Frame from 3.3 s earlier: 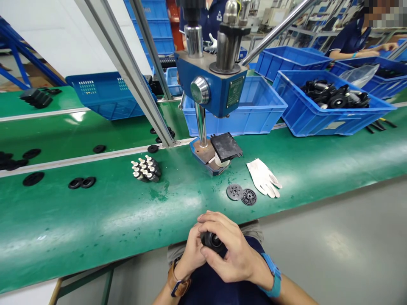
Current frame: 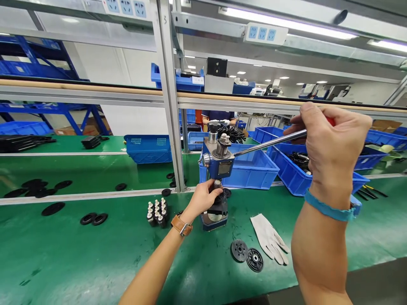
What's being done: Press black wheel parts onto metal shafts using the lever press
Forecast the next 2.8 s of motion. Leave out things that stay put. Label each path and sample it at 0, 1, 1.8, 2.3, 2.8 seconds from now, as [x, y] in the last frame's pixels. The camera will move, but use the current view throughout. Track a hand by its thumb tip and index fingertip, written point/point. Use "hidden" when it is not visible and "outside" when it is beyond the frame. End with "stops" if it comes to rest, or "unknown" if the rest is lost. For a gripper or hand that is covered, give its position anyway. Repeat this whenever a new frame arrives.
press lever with red knob: [283, 139] [282, 157] [276, 184] [271, 187] [266, 191]
right hand: [303, 107]/[292, 120] [311, 135]/[297, 145] [308, 184]/[294, 188] unknown

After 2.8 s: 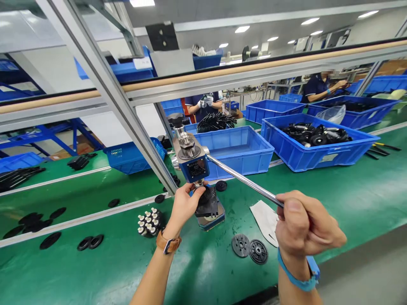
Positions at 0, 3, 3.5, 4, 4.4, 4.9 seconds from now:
press lever with red knob: [253, 186] [255, 109] stops
metal shaft with white tip: hidden hidden hidden hidden [163, 234] [204, 261]
left hand: [205, 186]/[206, 182] [187, 264]/[192, 259] [144, 229]/[146, 226] [145, 226]/[149, 217] [153, 220]/[159, 212] [202, 265]/[208, 262]
right hand: [291, 200]/[274, 200] [329, 113]/[316, 118] [232, 245]/[230, 245] [159, 233]/[156, 227] [166, 232]/[164, 237] [214, 252]/[217, 255]

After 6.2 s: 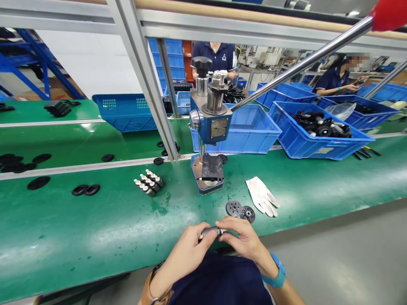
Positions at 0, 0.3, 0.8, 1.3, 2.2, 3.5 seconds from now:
black ribbed wheel disc: [247, 214] [247, 214] [249, 213] [245, 212] [223, 218] [224, 233]
left hand: [218, 229]/[217, 240] [217, 232]/[215, 243] [202, 225]/[212, 224] [214, 224]/[223, 227] [222, 225]/[219, 238] [213, 242]/[213, 240]
right hand: [219, 237]/[214, 226] [221, 236]/[214, 229] [240, 214]/[243, 202] [240, 212]/[245, 202] [226, 226]/[220, 212] [224, 260]/[217, 217]

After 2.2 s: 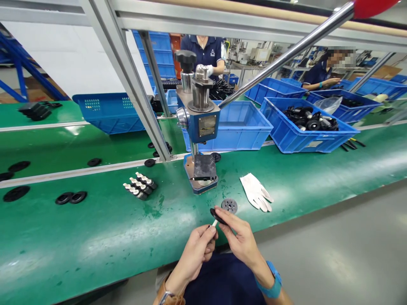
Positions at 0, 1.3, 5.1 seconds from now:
black ribbed wheel disc: [218, 217] [220, 233] hidden
left hand: [216, 224]/[215, 238] [209, 242]/[209, 240] unknown
right hand: [221, 225]/[214, 211] [220, 260]/[212, 217] [205, 240]/[210, 217]

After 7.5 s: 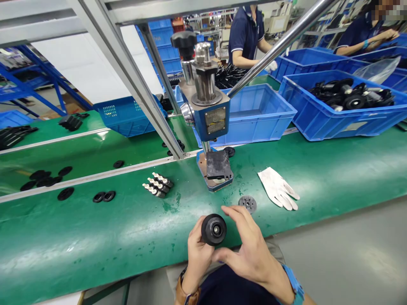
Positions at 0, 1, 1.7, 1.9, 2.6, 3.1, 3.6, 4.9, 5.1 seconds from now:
press lever with red knob: [286, 39] [286, 39] [286, 39] [286, 39] [286, 39] [286, 39] [322, 46] [326, 96] [320, 113]
metal shaft with white tip: [215, 230] [221, 244] [229, 242] [229, 241] [205, 218] [211, 151] stops
black ribbed wheel disc: [213, 230] hidden [224, 239] [224, 238] [219, 212] [215, 162] stops
small black wheel cap: [216, 230] hidden [230, 243] [230, 242] [228, 208] [217, 167] stops
left hand: [219, 230]/[219, 226] [222, 245]/[228, 238] [232, 251]/[232, 234] [233, 249]/[232, 234] [216, 218]/[210, 209] [217, 150]/[213, 153] [219, 151]/[218, 153] stops
right hand: [212, 251]/[221, 211] [219, 225]/[205, 224] [213, 268]/[209, 219] [213, 264]/[209, 219] [233, 235]/[229, 200] [305, 141]/[333, 93] unknown

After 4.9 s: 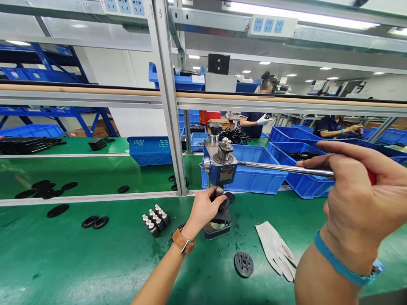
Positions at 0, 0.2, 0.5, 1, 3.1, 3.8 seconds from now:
press lever with red knob: [302, 171] [301, 181] [299, 185] [296, 193] [280, 195] [292, 128]
metal shaft with white tip: [219, 194] [219, 194] [219, 193] [219, 193] [218, 194] [208, 280]
black ribbed wheel disc: [221, 205] [221, 206] [221, 205] [221, 205] [221, 205] [205, 282]
small black wheel cap: [222, 210] [222, 211] [222, 210] [222, 210] [222, 210] [208, 279]
left hand: [224, 195]/[225, 196] [224, 195]/[224, 196] [224, 195]/[224, 196] [224, 196]/[224, 195] [222, 194]/[221, 193] [200, 293]/[196, 284]
right hand: [333, 158]/[319, 142] [335, 168]/[326, 154] [334, 175]/[327, 160] [325, 190]/[320, 179] [325, 204]/[318, 195] outside/[205, 256]

